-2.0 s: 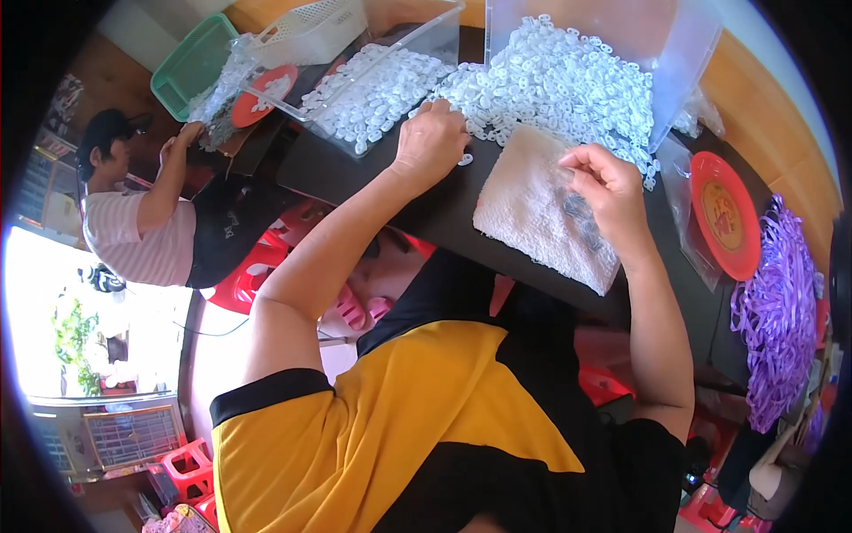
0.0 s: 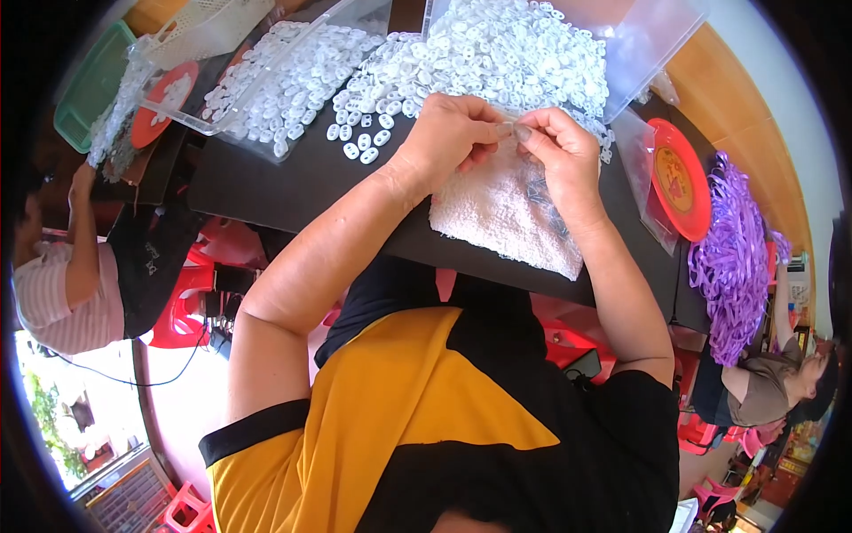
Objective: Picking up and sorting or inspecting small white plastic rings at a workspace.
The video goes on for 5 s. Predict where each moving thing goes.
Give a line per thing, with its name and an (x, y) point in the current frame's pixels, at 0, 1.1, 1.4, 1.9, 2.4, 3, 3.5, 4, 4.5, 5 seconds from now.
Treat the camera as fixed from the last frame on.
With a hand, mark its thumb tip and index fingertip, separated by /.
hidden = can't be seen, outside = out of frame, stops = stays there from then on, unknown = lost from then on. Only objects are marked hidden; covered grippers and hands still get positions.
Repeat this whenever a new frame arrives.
white oval two-hole plastic shell: (408, 147) (408, 147) (408, 147) (408, 147) (408, 147) (408, 147) (357, 196) hidden hidden hidden
small white plastic insert: (513, 128) (513, 131) (514, 127) (524, 135) (569, 201) (566, 181) (544, 301) (481, 133) hidden hidden
left hand: (506, 129)/(501, 138) (512, 130)/(508, 140) (510, 130)/(506, 140) (521, 140)/(515, 148) (542, 203)/(550, 192) (551, 194)/(540, 180) (516, 309)/(502, 296) (473, 151)/(471, 143) (494, 77)/(497, 85) (477, 86)/(480, 89)
right hand: (523, 132)/(521, 127) (519, 133)/(517, 131) (526, 130)/(523, 129) (528, 137)/(527, 136) (443, 137)/(437, 126) (411, 156)/(402, 146) (371, 198)/(353, 185) (380, 199)/(374, 191) (532, 144)/(528, 138) (501, 144)/(500, 137)

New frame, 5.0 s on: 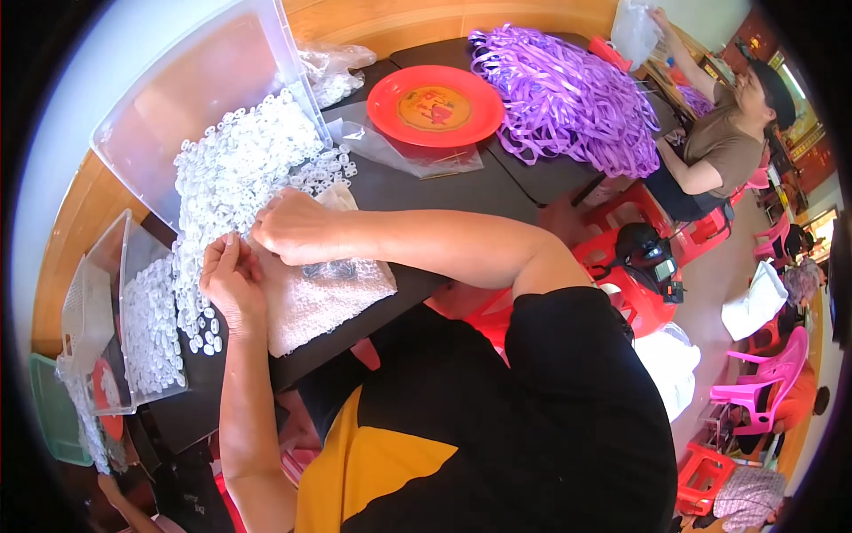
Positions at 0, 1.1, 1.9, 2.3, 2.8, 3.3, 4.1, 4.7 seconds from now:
left hand: (228, 237)/(233, 234) (244, 233)/(250, 231) (250, 222)/(257, 225) (255, 222)/(260, 224) (255, 222)/(261, 222) (258, 224)/(263, 226) (231, 227)/(239, 226) (235, 228)/(241, 230)
right hand: (281, 249)/(277, 244) (290, 246)/(289, 243) (255, 197)/(259, 202) (255, 204)/(259, 208) (253, 207)/(259, 213) (260, 208)/(269, 216) (290, 234)/(290, 229) (291, 234)/(292, 236)

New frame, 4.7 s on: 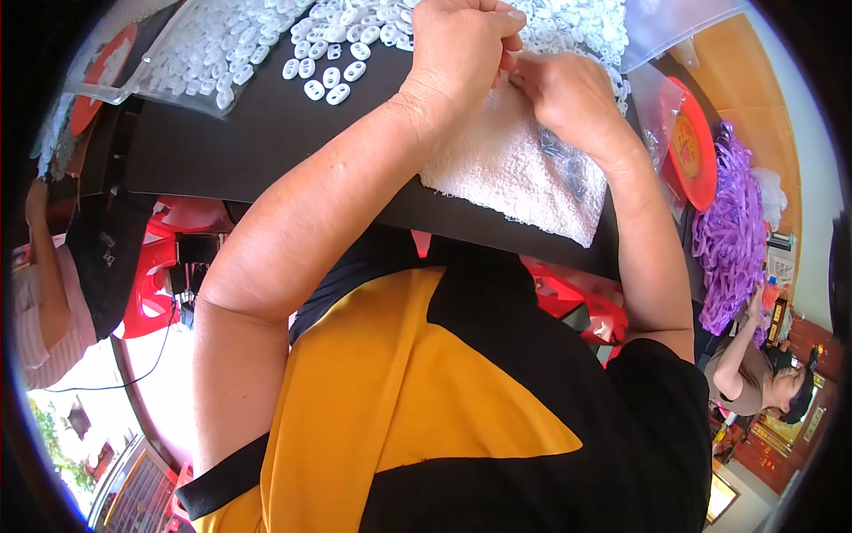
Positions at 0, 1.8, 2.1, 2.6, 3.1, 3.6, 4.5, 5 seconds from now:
left hand: (509, 21)/(513, 31) outside unknown
right hand: (533, 88)/(522, 87) (610, 61)/(593, 75) (617, 56)/(599, 74) (597, 54)/(586, 72) (545, 87)/(542, 93) (545, 87)/(543, 84) (535, 94)/(531, 82) (531, 101)/(530, 91)

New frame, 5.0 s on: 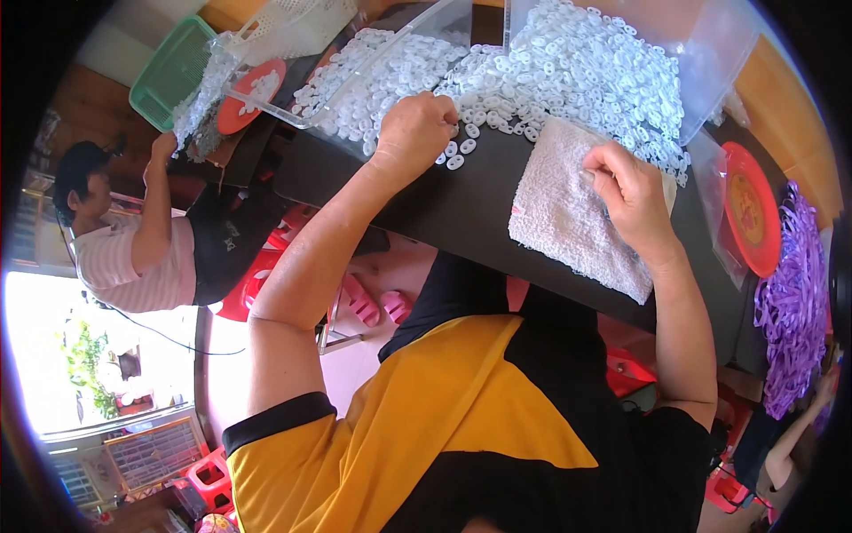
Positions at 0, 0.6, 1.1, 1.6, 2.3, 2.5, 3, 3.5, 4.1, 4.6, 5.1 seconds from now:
small white plastic insert: hidden hidden hidden (496, 122) (602, 151) (615, 146) (621, 142) (602, 140) (604, 140) (605, 143) (604, 147)
left hand: (448, 130)/(447, 120) (450, 131)/(445, 120) (450, 129)/(443, 119) (492, 129)/(488, 120) (599, 157)/(598, 143) (611, 152)/(606, 146) (621, 151)/(614, 156) (595, 138)/(595, 143) (599, 146)/(596, 152) stops
right hand: (598, 174)/(596, 166) (599, 173)/(599, 168) (598, 174)/(598, 169) (605, 159)/(601, 159) (609, 146)/(610, 148) (618, 142)/(620, 141) (629, 140)/(630, 138) (614, 145)/(616, 143) (622, 145)/(624, 144) (619, 149)/(621, 145) (613, 153)/(617, 148)

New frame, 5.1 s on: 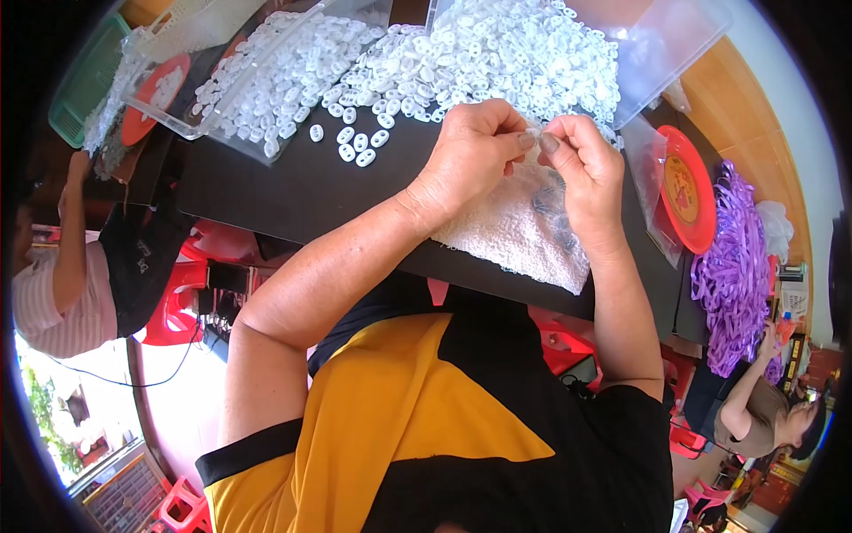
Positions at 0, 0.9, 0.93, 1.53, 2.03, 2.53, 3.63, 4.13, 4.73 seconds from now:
white oval two-hole plastic shell: (317, 132) (317, 132) (317, 132) (317, 132) (317, 132) (329, 130) (564, 122) (555, 129) (542, 133)
left hand: (529, 139)/(526, 143) (525, 138)/(521, 147) (523, 139)/(520, 147) (535, 146)/(532, 147) (562, 170)/(578, 149) (577, 124)/(587, 112) (533, 138)/(530, 144) stops
right hand: (546, 140)/(550, 135) (549, 127)/(546, 129) (546, 128)/(544, 129) (561, 117)/(559, 112) (337, 129)/(346, 112) (337, 131)/(341, 117) (568, 119)/(562, 113) (561, 126)/(555, 119) (549, 131)/(544, 123)

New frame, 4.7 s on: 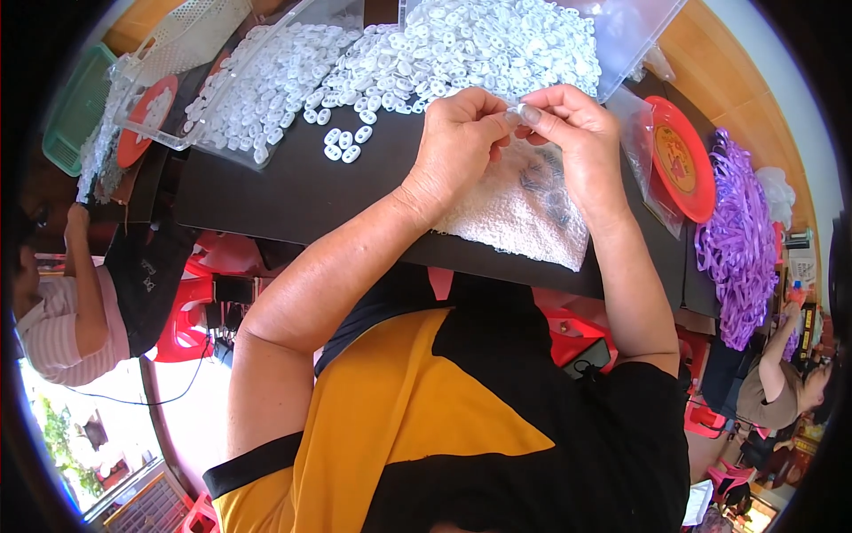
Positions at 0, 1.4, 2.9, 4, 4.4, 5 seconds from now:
white oval two-hole plastic shell: (520, 111) (519, 111) (605, 167) (550, 155) (538, 163) (220, 40)
left hand: (514, 116)/(510, 122) (513, 112)/(509, 122) (523, 126)/(524, 130) (545, 173)/(550, 149) (533, 176)/(534, 154) (197, 24)/(192, 10)
right hand: (529, 109)/(524, 102) (527, 102)/(524, 118) (614, 170)/(621, 175) (564, 151)/(563, 172) (548, 156)/(545, 173) (535, 73)/(531, 89)

